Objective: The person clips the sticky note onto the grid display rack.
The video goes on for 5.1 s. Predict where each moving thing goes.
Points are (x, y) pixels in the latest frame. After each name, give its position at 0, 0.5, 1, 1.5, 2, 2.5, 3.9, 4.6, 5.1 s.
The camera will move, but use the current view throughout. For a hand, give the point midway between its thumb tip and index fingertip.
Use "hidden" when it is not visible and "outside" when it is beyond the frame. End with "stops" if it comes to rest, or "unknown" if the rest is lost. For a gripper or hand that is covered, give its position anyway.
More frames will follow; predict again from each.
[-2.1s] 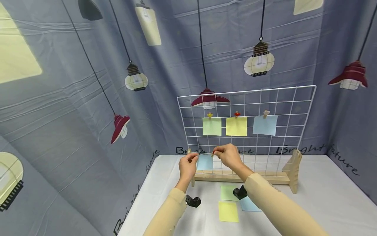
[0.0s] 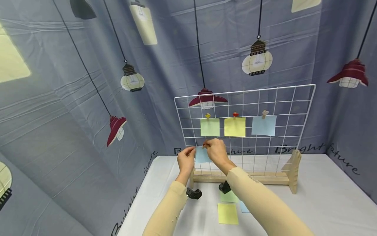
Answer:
left hand: (200, 148) (201, 148) (201, 148) (200, 149) (201, 151) (203, 153) (216, 172) (221, 178) (223, 182)
right hand: (208, 145) (208, 144) (208, 144) (208, 144) (211, 146) (214, 155) (233, 170) (238, 174) (249, 178)

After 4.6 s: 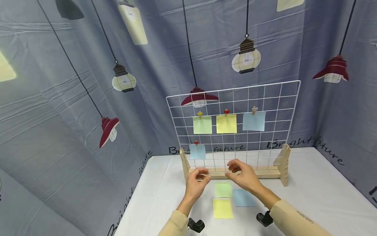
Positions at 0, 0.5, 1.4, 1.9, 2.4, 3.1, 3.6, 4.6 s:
left hand: (214, 174) (217, 178) (217, 188) (218, 194) (219, 197) (221, 203) (220, 205) (220, 200)
right hand: (231, 170) (241, 173) (258, 180) (267, 186) (274, 190) (279, 195) (278, 198) (278, 199)

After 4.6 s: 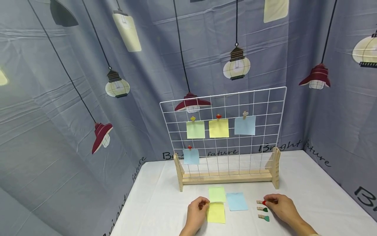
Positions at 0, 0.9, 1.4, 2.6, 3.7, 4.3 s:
yellow sticky note: (216, 212) (217, 204) (217, 200) (216, 198) (216, 193) (216, 192)
wooden clip with red heart: (262, 203) (262, 203) (262, 202) (261, 198) (252, 195) (246, 192)
left hand: (214, 204) (214, 196) (214, 192) (213, 190) (213, 185) (213, 183)
right hand: (270, 201) (270, 203) (270, 202) (268, 198) (257, 193) (251, 190)

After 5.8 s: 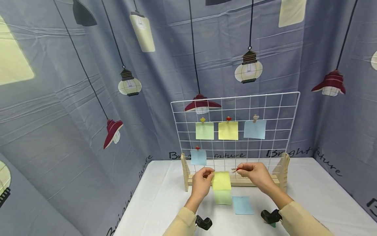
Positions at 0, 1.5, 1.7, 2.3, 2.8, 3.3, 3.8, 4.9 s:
yellow sticky note: (221, 181) (217, 161) (218, 162) (218, 160) (219, 158) stops
wooden clip with red heart: (236, 170) (226, 157) (225, 155) (223, 152) (223, 150) (220, 149) stops
left hand: (219, 173) (216, 157) (216, 157) (215, 154) stops
right hand: (241, 170) (232, 157) (231, 155) (229, 152) (228, 150) (225, 149) stops

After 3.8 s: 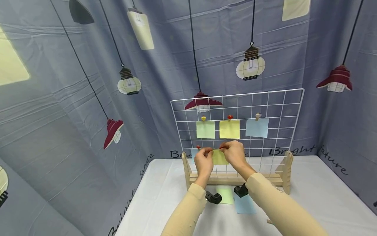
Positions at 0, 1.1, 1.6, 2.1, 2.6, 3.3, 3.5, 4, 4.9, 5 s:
left hand: (217, 150) (218, 150) (217, 152) (219, 156) (222, 160) (224, 167) (225, 170) (222, 173) (221, 178) (222, 178)
right hand: (225, 147) (226, 145) (230, 149) (230, 154) (231, 162) (238, 167) (242, 170) (252, 174) (271, 178) (272, 180)

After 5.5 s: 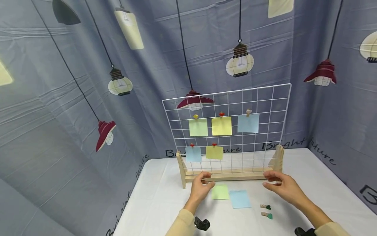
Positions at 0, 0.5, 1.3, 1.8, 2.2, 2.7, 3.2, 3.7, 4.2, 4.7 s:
left hand: (218, 179) (217, 183) (216, 185) (217, 186) (219, 187) (218, 188) (215, 187) (213, 185) (213, 185) (216, 187)
right hand: (268, 179) (268, 183) (273, 189) (273, 192) (273, 194) (273, 196) (271, 197) (270, 197) (272, 200) (275, 204)

